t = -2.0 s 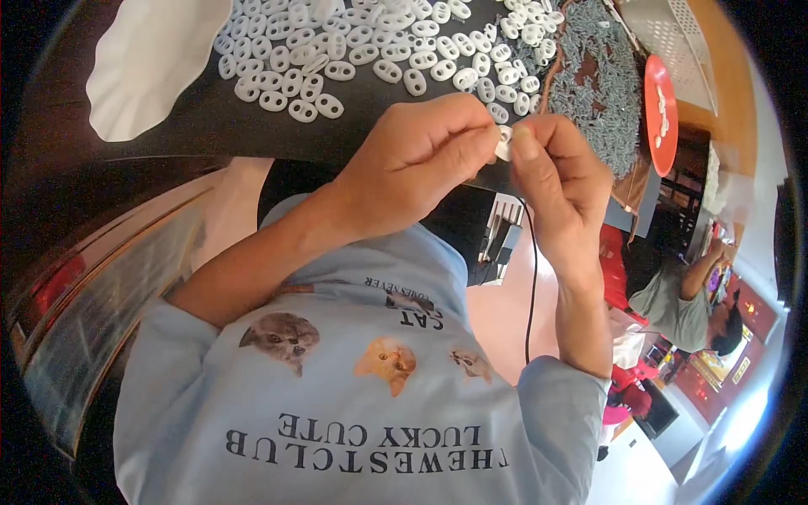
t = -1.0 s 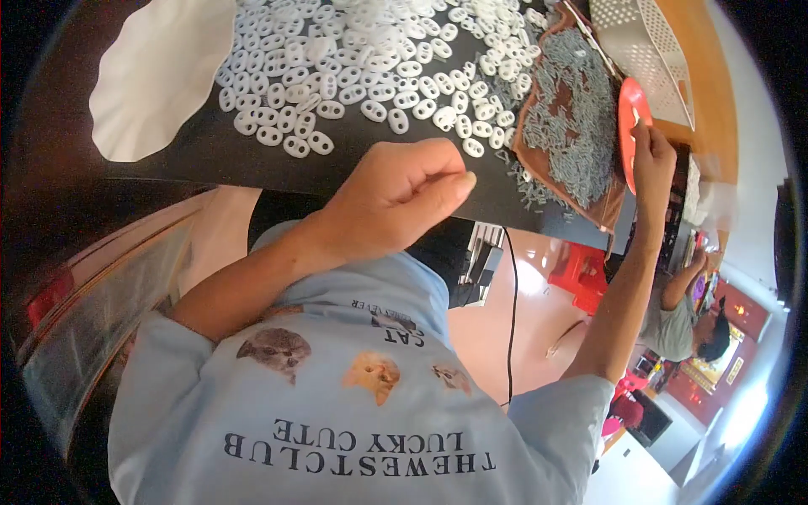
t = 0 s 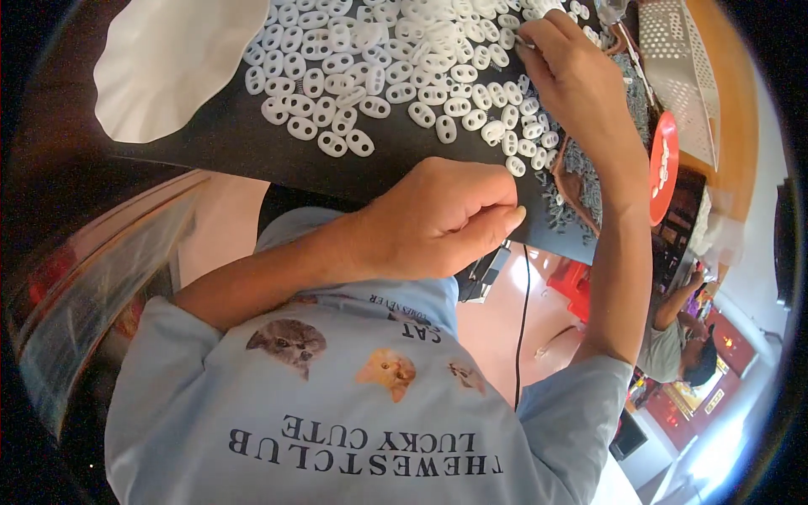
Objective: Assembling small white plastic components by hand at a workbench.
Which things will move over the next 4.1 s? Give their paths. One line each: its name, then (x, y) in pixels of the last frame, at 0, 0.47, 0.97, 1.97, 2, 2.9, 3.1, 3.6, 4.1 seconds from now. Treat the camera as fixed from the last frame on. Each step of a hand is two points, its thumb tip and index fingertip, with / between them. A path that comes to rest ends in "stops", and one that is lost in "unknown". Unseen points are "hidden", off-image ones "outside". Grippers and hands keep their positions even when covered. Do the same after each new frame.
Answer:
small white cord lock insert: (521, 39) (512, 125) (518, 164) (512, 211) (516, 211) (509, 192) (506, 185) (507, 185) (514, 195)
tiny gray metal spring: hidden hidden hidden hidden hidden hidden hidden (518, 185) (534, 188)
left hand: (513, 218)/(492, 220) (504, 170)/(495, 200) (511, 178)/(521, 185) (506, 213)/(498, 221) (506, 210)/(498, 220) (498, 191)/(494, 205) (495, 174)/(516, 187) (499, 179)/(509, 193) (505, 189)/(509, 205)
right hand: (536, 51)/(542, 48) (529, 129)/(526, 125) (532, 183)/(535, 164) (603, 172)/(605, 164) (622, 158)/(622, 150) (627, 152)/(631, 149) (559, 193)/(565, 189) (526, 191)/(528, 182) (546, 195)/(550, 198)

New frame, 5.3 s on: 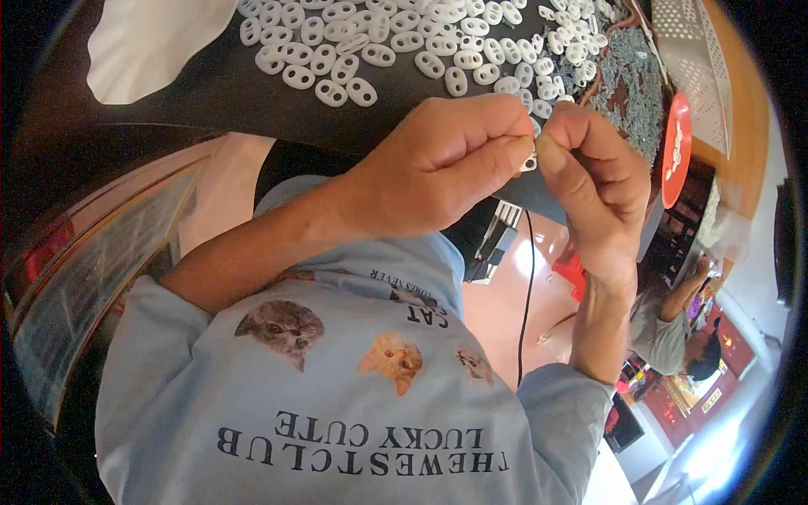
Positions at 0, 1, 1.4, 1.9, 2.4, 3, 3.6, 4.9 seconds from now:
small white cord lock insert: (529, 159) (529, 151) (533, 148) (531, 149) (533, 145) (530, 147) (529, 141) (531, 150)
white oval cord lock shell: hidden outside (527, 8) (534, 7) (565, 113) (552, 133) (541, 131) (539, 148)
left hand: (522, 152)/(516, 169) (517, 150)/(515, 162) (522, 146)/(520, 158) (520, 148)/(516, 159) (519, 138)/(522, 157) (520, 141)/(520, 159) (521, 134)/(522, 154) (527, 136)/(519, 149)
right hand: (545, 150)/(551, 160) (549, 14)/outside (549, 21)/outside (548, 12)/(546, 2) (581, 107)/(570, 123) (568, 126)/(560, 143) (545, 136)/(541, 141) (522, 172)/(545, 128)

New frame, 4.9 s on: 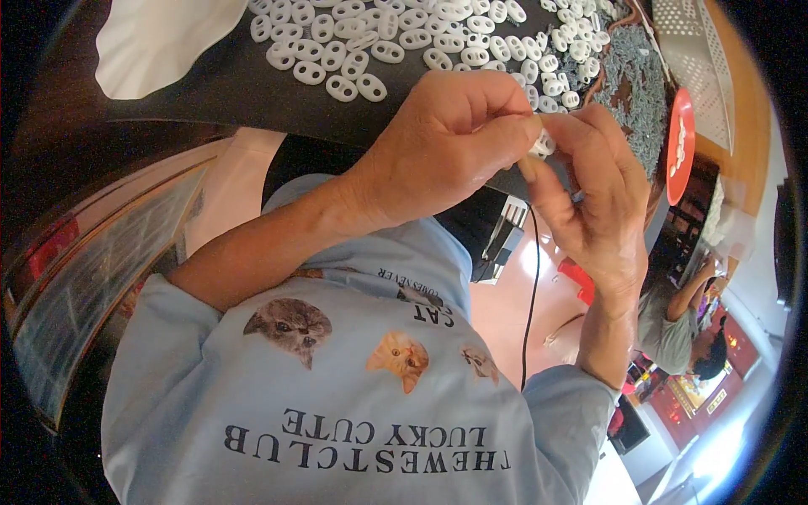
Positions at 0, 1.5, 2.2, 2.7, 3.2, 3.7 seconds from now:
small white cord lock insert: (537, 146) (522, 164) (523, 167) (524, 168) (543, 159) (687, 132)
white oval cord lock shell: (544, 144) (528, 162) (529, 161) (530, 160) (545, 155) (688, 130)
left hand: (532, 132)/(525, 146) (525, 139)/(513, 163) (509, 142)/(504, 161) (515, 143)/(504, 162) (526, 155)/(525, 166) (522, 161)/(508, 167)
right hand: (527, 168)/(550, 124) (510, 172)/(529, 140) (505, 163)/(521, 141) (522, 187)/(536, 157) (566, 158)/(554, 169) (690, 141)/(684, 168)

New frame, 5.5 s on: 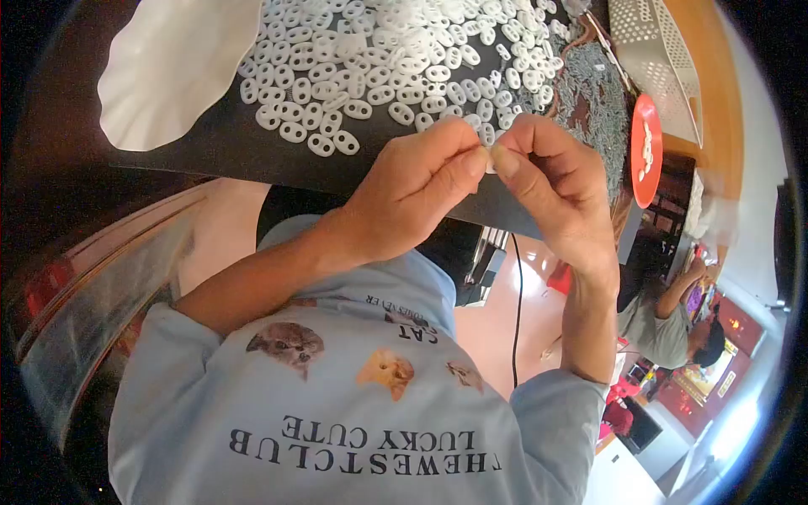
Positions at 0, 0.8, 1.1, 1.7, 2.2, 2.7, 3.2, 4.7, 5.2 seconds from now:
small white cord lock insert: (489, 162) (484, 170) (482, 187) (499, 198) (491, 191) (491, 197) (490, 195) (495, 163) (497, 165)
left hand: (476, 158)/(475, 177) (478, 159)/(470, 190) (475, 165)/(468, 200) (485, 206)/(485, 211) (483, 191)/(478, 203) (482, 194)/(474, 203) (481, 194)/(471, 201) (482, 160)/(498, 169) (490, 164)/(492, 179)
right hand: (502, 162)/(510, 168) (491, 170)/(495, 170) (480, 196)/(497, 175) (526, 192)/(526, 180) (598, 123)/(592, 101) (602, 123)/(604, 114) (591, 114)/(593, 104) (523, 169)/(526, 162) (515, 167)/(522, 170)

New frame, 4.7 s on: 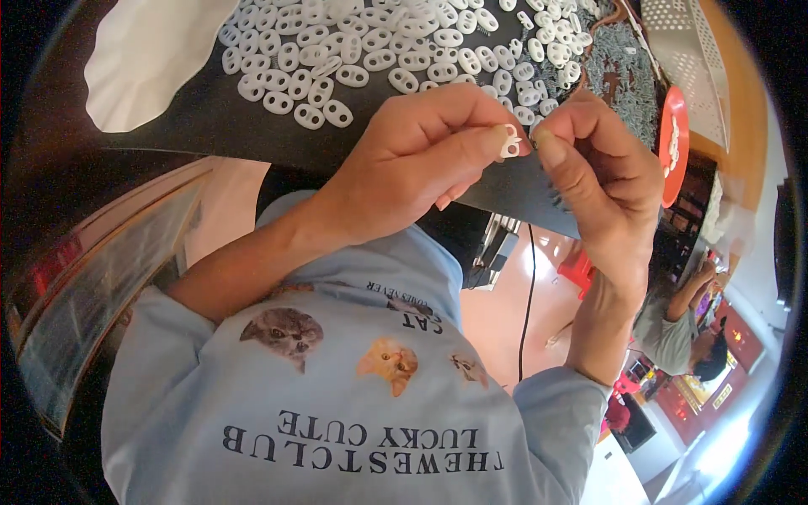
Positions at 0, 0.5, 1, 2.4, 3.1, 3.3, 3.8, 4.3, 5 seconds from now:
white oval cord lock shell: hidden hidden hidden (494, 15) (537, 54) (554, 115) (539, 132) (526, 134) (513, 128)
left hand: (494, 137)/(513, 149) (503, 142)/(506, 159) (500, 142)/(501, 159) (501, 133)/(500, 151) (496, 124)/(502, 143) (495, 126)/(499, 144) (497, 138)/(500, 155) stops
right hand: (543, 151)/(546, 142) (534, 148)/(541, 152) (525, 138)/(530, 145) (511, 11)/outside (544, 58)/(540, 56) (563, 105)/(553, 115) (553, 125)/(542, 137) (539, 124)/(531, 137) (525, 123)/(517, 138)

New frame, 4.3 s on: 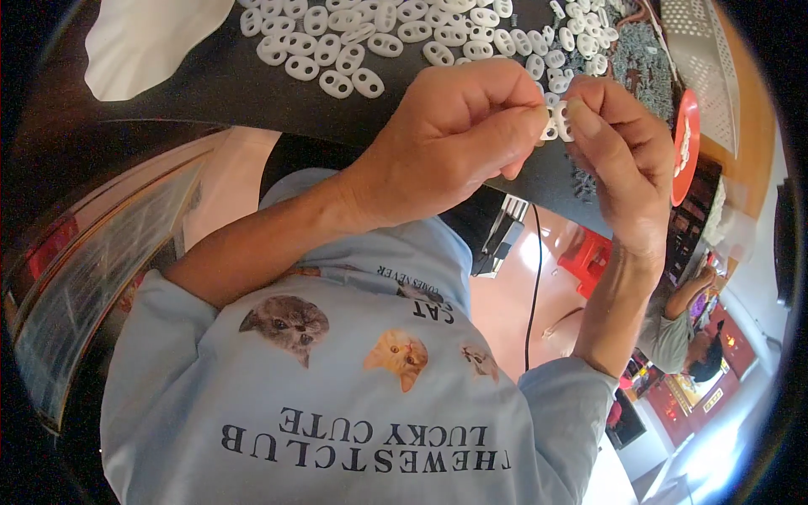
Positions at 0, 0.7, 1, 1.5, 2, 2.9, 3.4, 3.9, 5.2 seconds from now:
small white cord lock insert: (549, 125) (544, 124) (548, 119) (553, 144) (552, 147) hidden hidden (539, 168) hidden
white oval cord lock shell: (564, 121) (553, 113) (561, 114) (562, 136) (559, 143) (538, 155) (543, 158) (547, 160) hidden
left hand: (538, 119)/(540, 139) (535, 115)/(535, 138) (532, 109)/(539, 133) (552, 127)/(544, 146) (552, 130)/(544, 148) (537, 149)/(522, 161) (524, 145)/(497, 160) (537, 148)/(520, 165) (532, 166)/(518, 172)
right hand: (579, 112)/(568, 124) (568, 109)/(556, 124) (536, 137)/(553, 112) (540, 157)/(567, 117) (538, 163)/(562, 127) (521, 165)/(539, 133) (521, 163)/(541, 137) (577, 163)/(560, 163) (618, 4)/outside

